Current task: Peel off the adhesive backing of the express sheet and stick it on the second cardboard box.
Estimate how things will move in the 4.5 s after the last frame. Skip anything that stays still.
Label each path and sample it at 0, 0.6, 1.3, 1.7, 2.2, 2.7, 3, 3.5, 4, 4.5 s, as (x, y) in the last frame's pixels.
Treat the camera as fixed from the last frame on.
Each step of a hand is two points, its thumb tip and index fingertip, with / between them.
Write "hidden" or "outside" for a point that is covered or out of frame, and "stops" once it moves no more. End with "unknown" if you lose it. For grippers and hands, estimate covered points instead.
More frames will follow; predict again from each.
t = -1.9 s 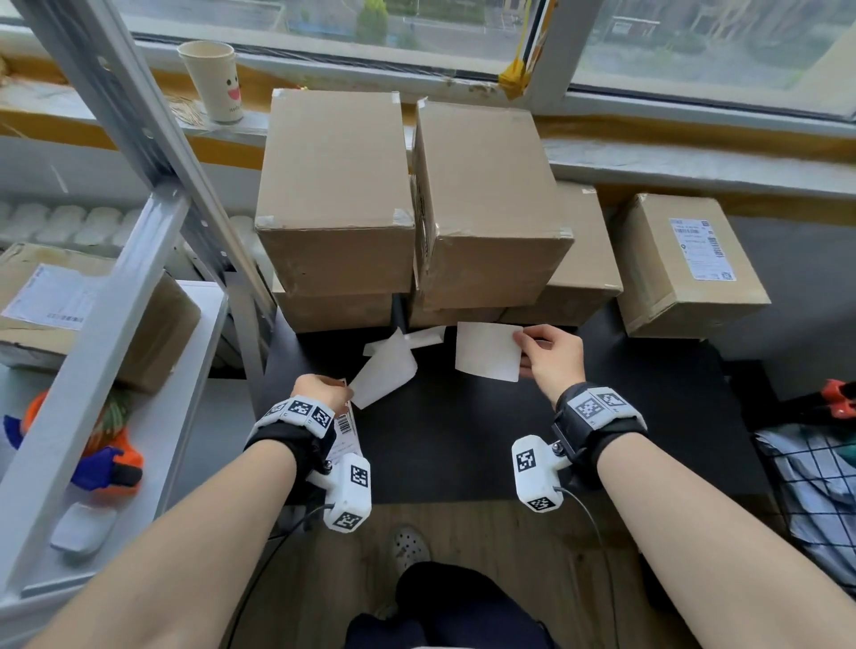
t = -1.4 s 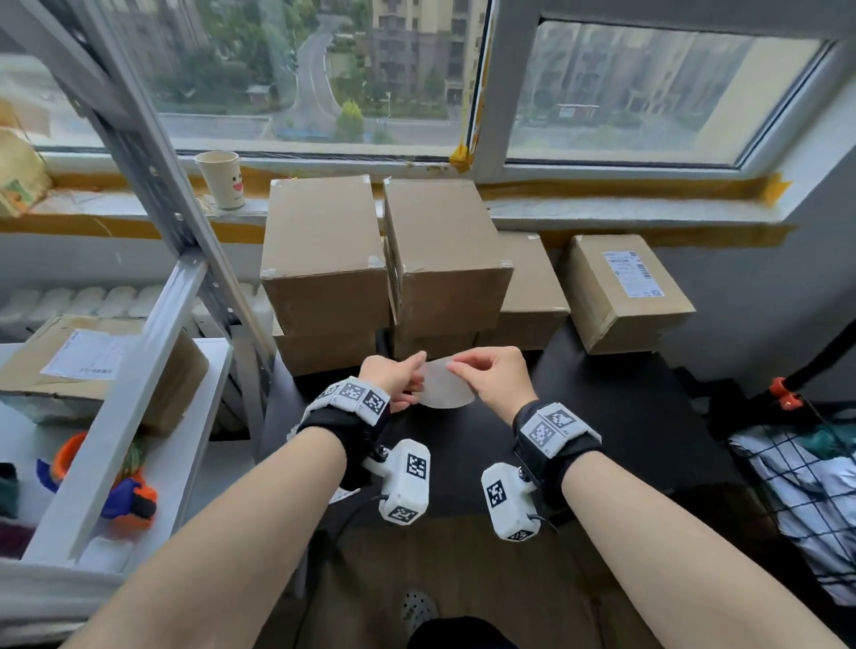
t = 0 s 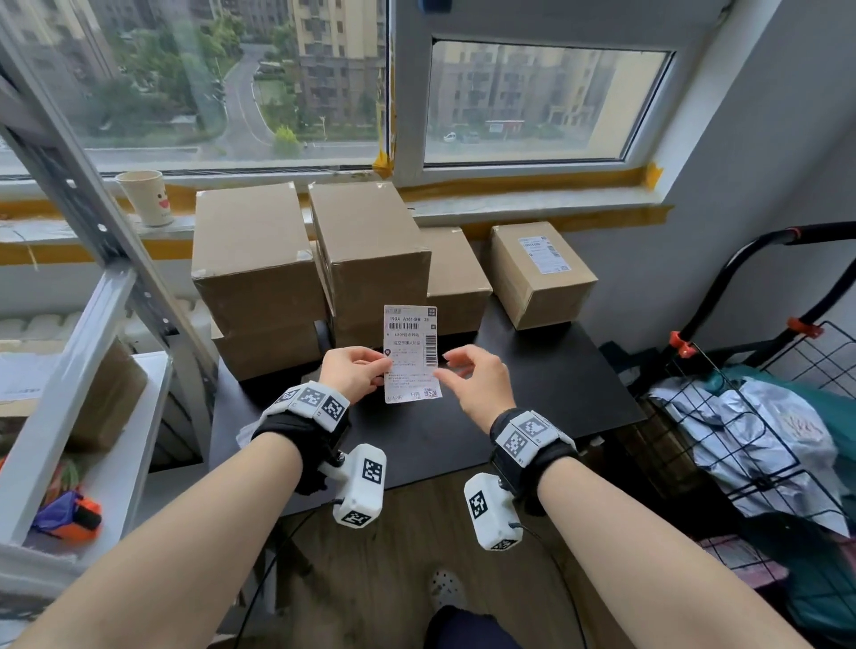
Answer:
white shipping label: (411, 353) (482, 280) (450, 254) (444, 259) (442, 260) (443, 256) (443, 261) (458, 272) (461, 269) (454, 271)
left hand: (390, 360)/(390, 364) (471, 288)/(469, 287) (434, 263)/(439, 259) (435, 268)/(429, 262) (438, 272)/(427, 264) (455, 279)/(442, 266) (456, 288)/(437, 272) (469, 299)/(457, 282) (459, 295)/(448, 282) (453, 295)/(437, 275)
right hand: (435, 367)/(443, 358) (498, 281)/(496, 284) (461, 252)/(464, 258) (457, 254)/(459, 259) (455, 257)/(457, 260) (451, 267)/(456, 247) (455, 278)/(475, 251) (471, 292)/(492, 270) (472, 290)/(464, 270) (449, 269)/(440, 256)

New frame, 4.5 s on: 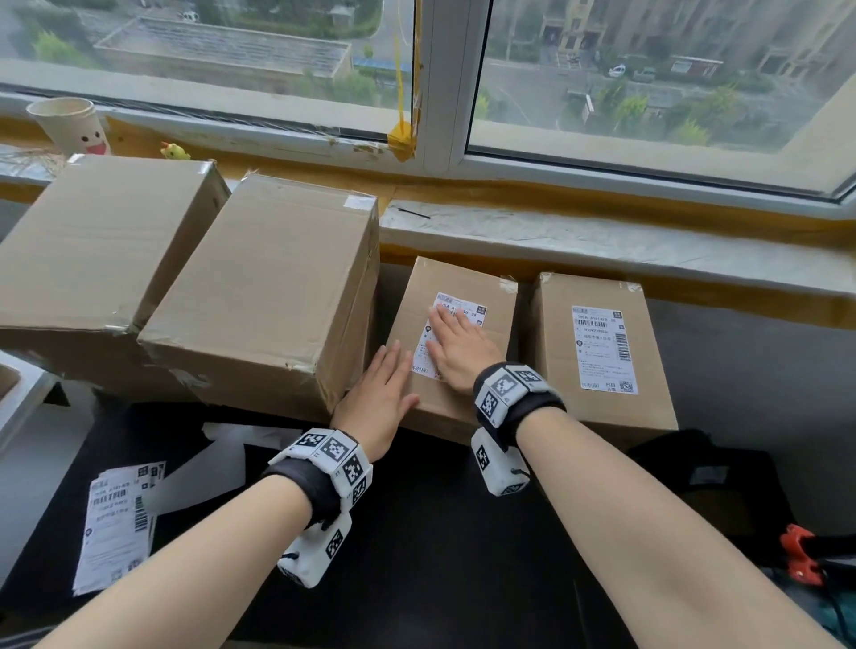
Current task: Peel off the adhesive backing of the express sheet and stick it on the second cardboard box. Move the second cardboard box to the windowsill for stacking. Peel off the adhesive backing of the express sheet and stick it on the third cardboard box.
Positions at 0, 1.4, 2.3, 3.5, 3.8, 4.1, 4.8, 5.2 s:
white shipping label: (448, 335) (451, 339) (537, 245) (645, 294) stops
small cardboard box: (449, 345) (449, 347) (521, 280) (612, 314) stops
left hand: (415, 388)/(408, 345) (426, 403)/(393, 349) (443, 290)/(450, 277) (585, 340)/(564, 313) (533, 369)/(532, 340) (401, 465)/(408, 447) (92, 566)/(111, 553) (65, 584)/(83, 537)
right hand: (429, 341)/(431, 308) (468, 406)/(505, 370) (584, 328)/(582, 300) (735, 351)/(757, 326) (706, 375)/(713, 345) (512, 442)/(528, 414) (178, 544)/(207, 514) (113, 581)/(131, 530)

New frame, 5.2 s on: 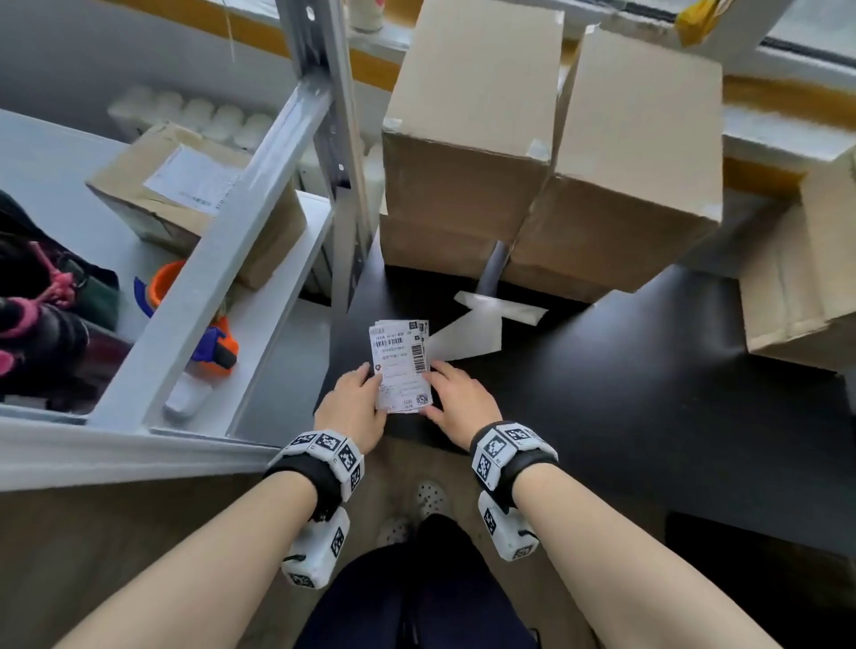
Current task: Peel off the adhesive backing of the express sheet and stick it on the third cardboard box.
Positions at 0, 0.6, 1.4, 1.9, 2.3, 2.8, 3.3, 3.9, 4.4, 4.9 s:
white shipping label: (399, 365) (398, 368) (410, 361) (418, 360) (414, 348) (437, 274) (429, 304) (459, 277) (454, 286) (451, 312)
left hand: (385, 399)/(381, 367) (370, 408)/(382, 373) (365, 407)/(379, 385) (378, 388)/(387, 374) (408, 336)/(425, 363) (423, 294)/(434, 310) (410, 288)/(430, 306) (449, 297)/(456, 285) (452, 281)/(458, 285) (454, 307)/(454, 308)
right hand: (421, 403)/(421, 368) (426, 417)/(424, 414) (422, 403)/(425, 408) (419, 374)/(416, 373) (431, 362)/(425, 357) (472, 328)/(445, 312) (438, 329)/(435, 309) (453, 290)/(452, 288) (457, 296)/(452, 283) (469, 300)/(464, 307)

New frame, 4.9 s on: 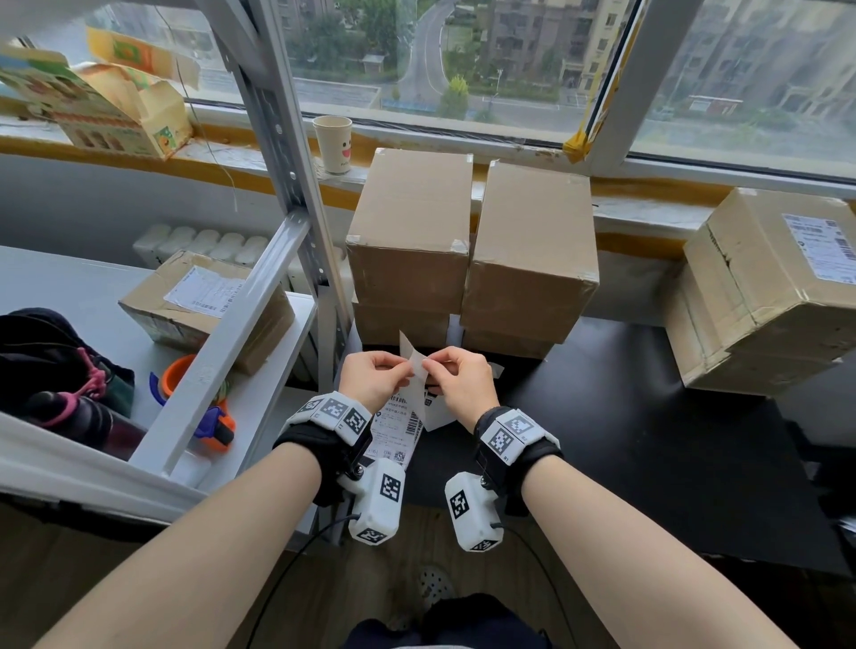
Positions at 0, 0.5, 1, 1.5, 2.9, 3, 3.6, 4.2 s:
white shipping label: (413, 372) (449, 382) (485, 382) (467, 380) (440, 362) (440, 365) (453, 333) (534, 225)
translucent label backing paper: hidden (404, 388) (403, 416) (390, 410) (392, 390) stops
left hand: (414, 367)/(413, 367) (380, 400)/(380, 400) (364, 433)/(365, 433) (365, 433)/(352, 431) (412, 367)/(404, 382) (417, 375)/(411, 385) (421, 350)/(419, 351) (507, 235)/(492, 235)
right hand: (425, 360)/(422, 366) (480, 372)/(476, 373) (525, 373)/(521, 376) (504, 369)/(499, 373) (453, 385)/(455, 386) (455, 397)/(456, 396) (480, 354)/(479, 362) (554, 241)/(559, 256)

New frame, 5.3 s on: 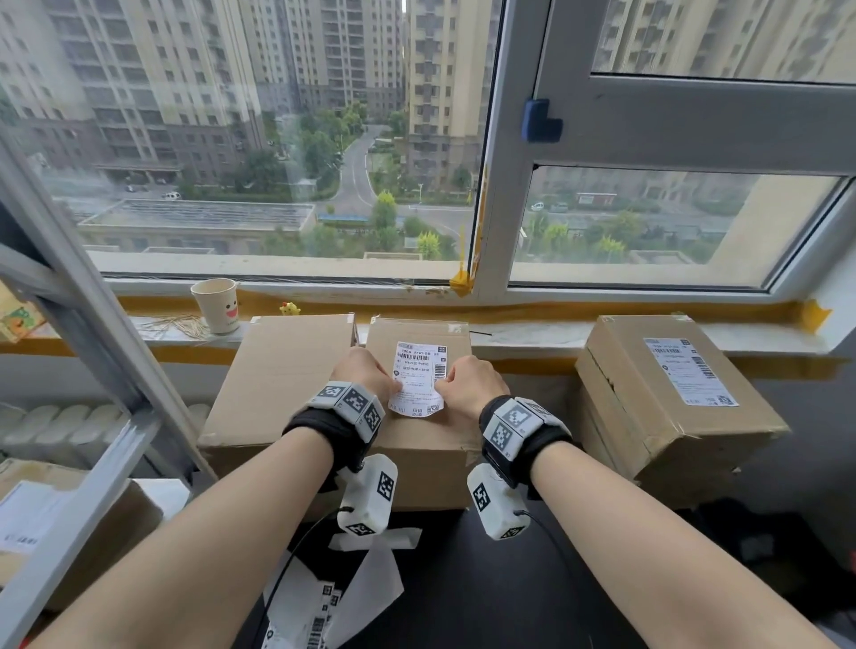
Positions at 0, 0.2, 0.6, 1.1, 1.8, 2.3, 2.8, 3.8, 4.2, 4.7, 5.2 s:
white shipping label: (417, 379) (419, 380) (417, 378) (418, 376) (417, 378) (416, 382) (416, 382) (421, 377) (447, 352) (539, 440) (637, 625)
brown cardboard box: (420, 404) (420, 404) (420, 404) (420, 404) (420, 404) (420, 404) (420, 404) (418, 400) (440, 374) (525, 444) (608, 617)
left hand: (402, 385)/(389, 386) (405, 387)/(386, 383) (407, 378)/(404, 352) (411, 405)/(407, 343) (407, 412)/(398, 358) (411, 432)/(415, 393) (394, 432)/(416, 403) (395, 399)/(359, 385) (399, 364)/(389, 344) (466, 440)/(467, 415) (554, 625)/(549, 585)
right hand: (442, 383)/(453, 392) (440, 383)/(451, 391) (430, 386)/(434, 361) (420, 367)/(425, 340) (430, 422)/(418, 397) (433, 453)/(426, 414) (436, 443)/(436, 407) (443, 411)/(465, 388) (500, 384)/(492, 369) (607, 505)/(612, 450) outside/(711, 638)

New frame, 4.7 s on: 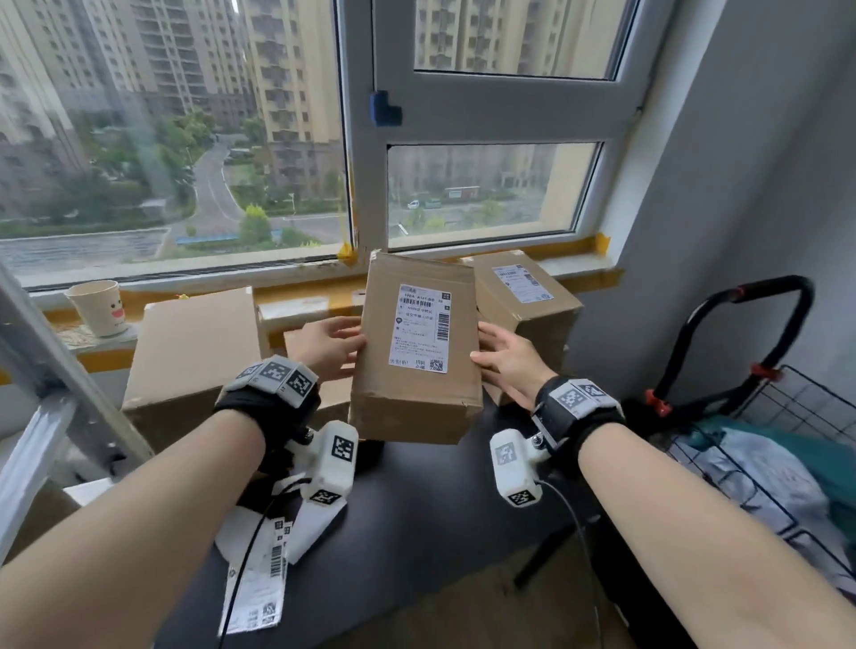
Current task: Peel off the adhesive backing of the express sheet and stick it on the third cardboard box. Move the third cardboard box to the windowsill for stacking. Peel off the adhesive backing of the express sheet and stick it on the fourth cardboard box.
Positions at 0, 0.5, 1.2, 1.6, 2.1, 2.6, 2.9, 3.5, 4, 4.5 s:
white shipping label: (421, 328) (507, 436) (570, 421) (574, 413) stops
brown cardboard box: (417, 347) (499, 458) (554, 448) (555, 441) (564, 434) stops
white shipping label: (257, 585) (257, 585) (257, 585) (257, 585) (257, 585) (257, 585) (257, 585) (258, 589) (256, 586) (262, 523)
left hand: (369, 336)/(368, 324) (456, 452)/(451, 435) (540, 446)/(526, 430) (548, 438)/(529, 419) (463, 447)/(458, 445) (279, 562)/(278, 562) (222, 647)/(224, 638) outside/(222, 612) outside/(239, 624) (248, 545)/(255, 510)
right hand: (472, 358)/(472, 327) (560, 468)/(552, 433) (623, 439)/(600, 408) (621, 422)/(600, 398) (541, 416)/(533, 421) (351, 514)/(349, 512) (285, 587)/(286, 580) (266, 617)/(263, 577) (282, 609)/(282, 598) (275, 498)/(278, 507)

